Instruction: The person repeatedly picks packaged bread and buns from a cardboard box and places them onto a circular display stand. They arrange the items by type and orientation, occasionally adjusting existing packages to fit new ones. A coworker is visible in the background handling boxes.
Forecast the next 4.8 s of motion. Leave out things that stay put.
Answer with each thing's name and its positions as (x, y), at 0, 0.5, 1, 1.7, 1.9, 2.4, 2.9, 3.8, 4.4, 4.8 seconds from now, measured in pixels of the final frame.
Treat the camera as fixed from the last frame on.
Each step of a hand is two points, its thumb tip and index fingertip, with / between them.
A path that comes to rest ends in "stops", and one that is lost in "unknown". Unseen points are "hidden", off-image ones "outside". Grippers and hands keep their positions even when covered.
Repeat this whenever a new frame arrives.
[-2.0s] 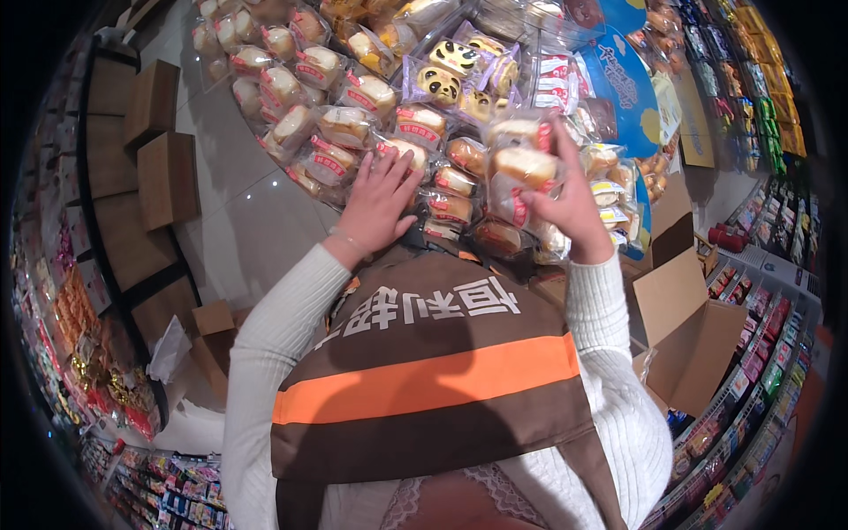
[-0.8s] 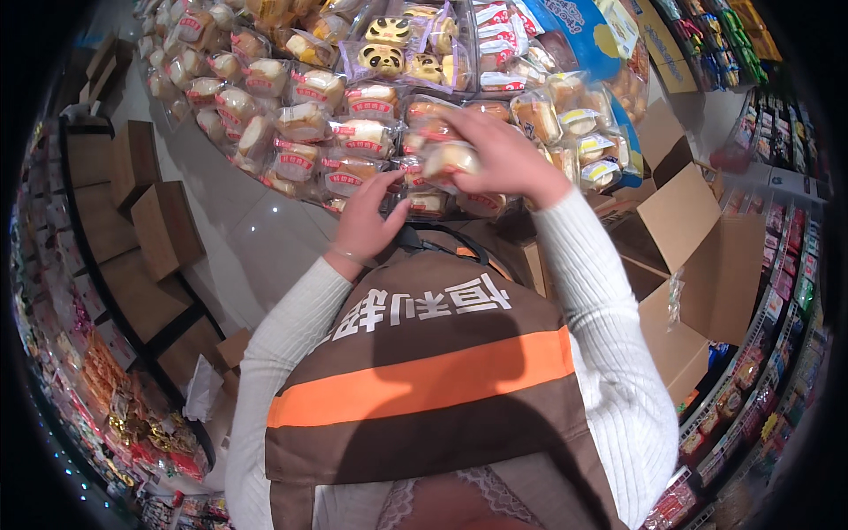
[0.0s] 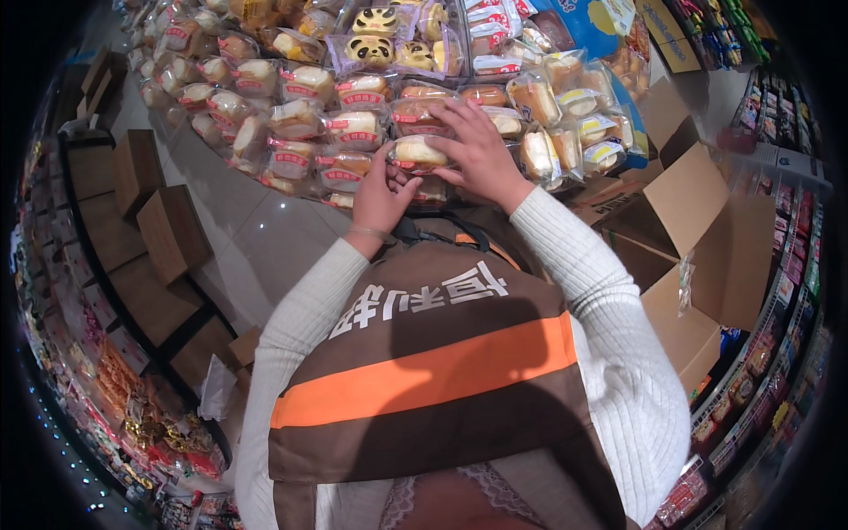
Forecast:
red-label wrapped sandwich bun: (419, 152) (413, 200) (425, 186) (428, 154) (434, 153) (424, 135) (420, 135) (411, 136) stops
red-label wrapped sandwich bun: hidden hidden hidden hidden hidden hidden outside outside (301, 41) (248, 155)
left hand: (417, 181)/(396, 158) (397, 220)/(390, 214) (406, 189)/(398, 196) (411, 205)/(390, 172) (422, 180)/(425, 133) (409, 131)/(414, 114) (439, 156)/(433, 105) (357, 159)/(355, 138) (287, 80)/(299, 68) (234, 196)/(240, 165)
right hand: (441, 168)/(435, 143) (443, 221)/(432, 205) (454, 206)/(445, 177) (478, 204)/(485, 169) (485, 208)/(487, 176) (496, 195)/(491, 167) (514, 35)/(510, 16) outside outside outside

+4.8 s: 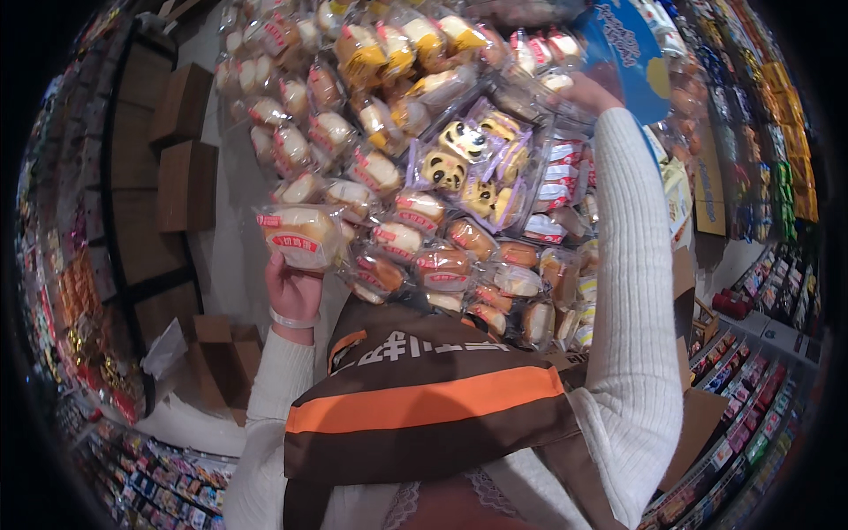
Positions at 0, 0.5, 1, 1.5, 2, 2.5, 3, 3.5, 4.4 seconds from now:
red-label wrapped sandwich bun: (301, 236) (291, 263) (321, 293) (313, 295) (329, 291) (410, 292) (547, 266) (526, 249) (519, 267)
red-label wrapped sandwich bun: (559, 83) (588, 53) (480, 237) (493, 324) (490, 287) (497, 301) stops
left hand: (271, 254)/(286, 220) (268, 275)/(279, 249) (301, 299)/(310, 280) (294, 301)/(301, 283) (303, 298)/(312, 272) (375, 294)/(378, 260) (413, 305)/(425, 286) (390, 289)/(401, 276) (386, 268)/(394, 256)
right hand: (549, 105)/(547, 86) (582, 65)/(613, 54) (484, 257)/(504, 219) (504, 333)/(514, 302) (490, 295)/(506, 260) (498, 314)/(530, 269) (551, 281)/(566, 249) (522, 252)/(528, 216) (501, 63)/(521, 63)

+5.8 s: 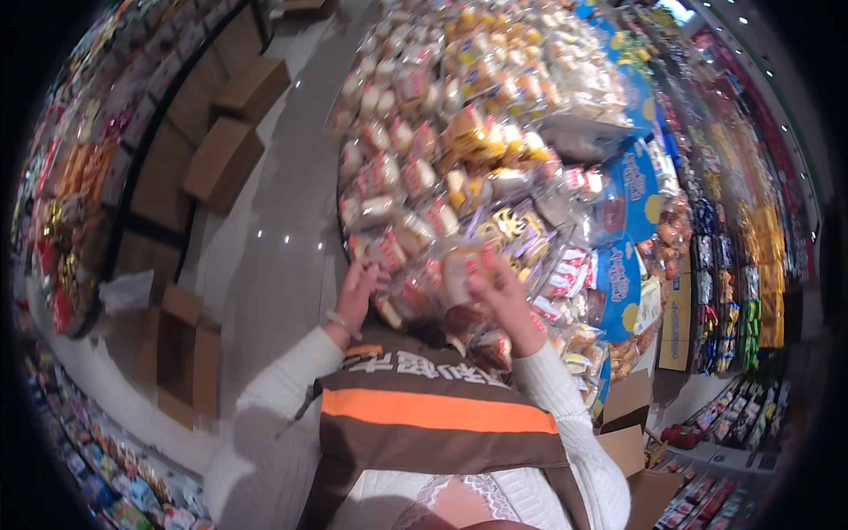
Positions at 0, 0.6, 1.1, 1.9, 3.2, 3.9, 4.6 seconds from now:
red-label wrapped sandwich bun: (466, 274) (476, 244) (420, 166) (408, 177) (403, 184) stops
red-label wrapped sandwich bun: hidden hidden hidden hidden (550, 173) (418, 122) (372, 164)
left hand: (374, 270)/(380, 263) (376, 222)/(365, 199) (375, 217)/(368, 207) (387, 191)/(364, 167) (354, 147)/(337, 147) (357, 162)/(360, 165) (367, 137)/(350, 141)
right hand: (471, 283)/(471, 258) (484, 248)/(485, 232) (427, 176)/(445, 151) (395, 193)/(426, 164) (539, 178)/(550, 178) (421, 145)/(443, 121) (371, 211)/(372, 171)

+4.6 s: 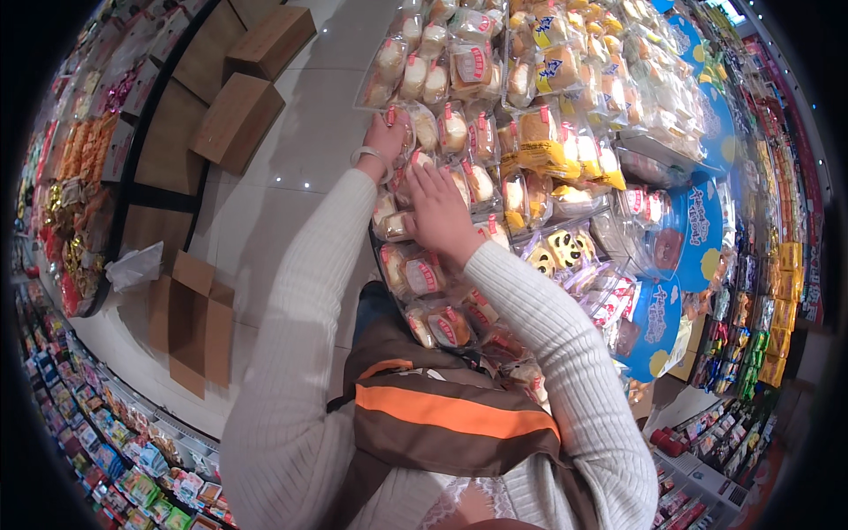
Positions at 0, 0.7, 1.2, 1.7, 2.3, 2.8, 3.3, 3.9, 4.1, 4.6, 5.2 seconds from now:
red-label wrapped sandwich bun: (419, 175) (410, 178) (410, 178) (395, 184) (394, 184) (407, 188) (410, 180) (407, 173) (409, 171) (360, 205) (430, 310)
red-label wrapped brown bun: (392, 126) (391, 139) (384, 141) (401, 129) stops
left hand: (406, 115)/(384, 116) (380, 125)/(377, 118) (368, 129)/(373, 122) (405, 119)/(387, 104) (383, 167)/(377, 149) (412, 208)/(395, 177) (407, 192)/(384, 167) (400, 171)/(383, 147) (398, 171)/(384, 143) (348, 208)/(325, 173) (374, 331)/(430, 290)
right hand: (409, 215)/(414, 167) (418, 125)/(419, 118) (424, 126)/(425, 125) (406, 183)/(405, 174) (403, 203)/(405, 182) (449, 278)/(450, 252) (561, 344)/(568, 329) (528, 387)/(535, 374) (484, 394)/(490, 380) (460, 379)/(465, 362) (389, 317)/(444, 288)

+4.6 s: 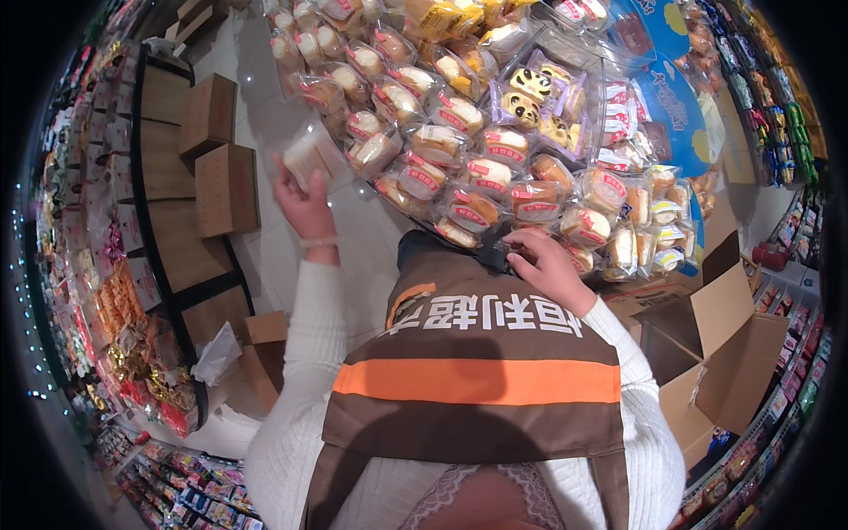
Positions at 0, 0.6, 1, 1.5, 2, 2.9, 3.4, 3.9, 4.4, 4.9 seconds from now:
red-label wrapped sandwich bun: (313, 156) (420, 198) (469, 206) (457, 197) (447, 186) (523, 210) (551, 214) (584, 234) (592, 223) (622, 113)
red-label wrapped brown bun: (319, 94) (319, 94) (319, 94) (347, 90) (342, 92) (321, 100) (453, 59) (560, 65) (560, 54) (562, 43)
left hand: (319, 172)/(288, 160) (392, 250)/(420, 186) (334, 123)/(329, 95) (361, 117)/(327, 74) (355, 120)/(331, 71) (315, 118)/(316, 87) (444, 93)/(437, 48) (549, 70)/(554, 46) (551, 58)/(554, 29) (486, 66)/(487, 57)
right hand: (512, 259)/(508, 240) (398, 231)/(440, 181) (480, 215)/(492, 193) (473, 205)/(469, 185) (461, 194)/(454, 177) (512, 227)/(513, 194) (550, 232)/(540, 194) (573, 254)/(577, 210) (585, 245)/(592, 204) (609, 137)/(621, 101)

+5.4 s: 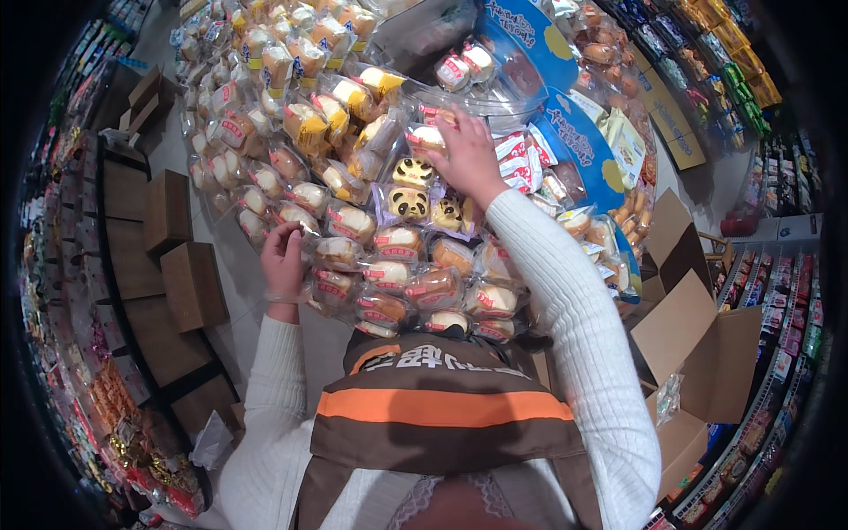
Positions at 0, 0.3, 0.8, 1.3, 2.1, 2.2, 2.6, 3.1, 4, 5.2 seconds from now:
pair of red-label wrapped buns: (464, 68) (461, 65) (463, 69) (481, 52) (406, 173) (405, 171) (413, 166) (416, 176) stops
left hand: (296, 232)/(296, 224) (333, 248)/(334, 240) (333, 276)/(335, 268) (335, 270)/(337, 262) (361, 273)/(362, 260) (366, 275)/(367, 263) (361, 295)/(363, 281) (373, 279)/(375, 266) (289, 280)/(263, 271) (349, 324)/(353, 326)
right hand: (438, 149)/(442, 117) (460, 77)/(478, 50) (446, 92)/(470, 69) (476, 86)/(486, 42) (394, 206)/(393, 150) (396, 205)/(395, 151) (397, 213)/(403, 156) (491, 315)/(494, 288) (512, 305)/(513, 286) (521, 291)/(516, 274)

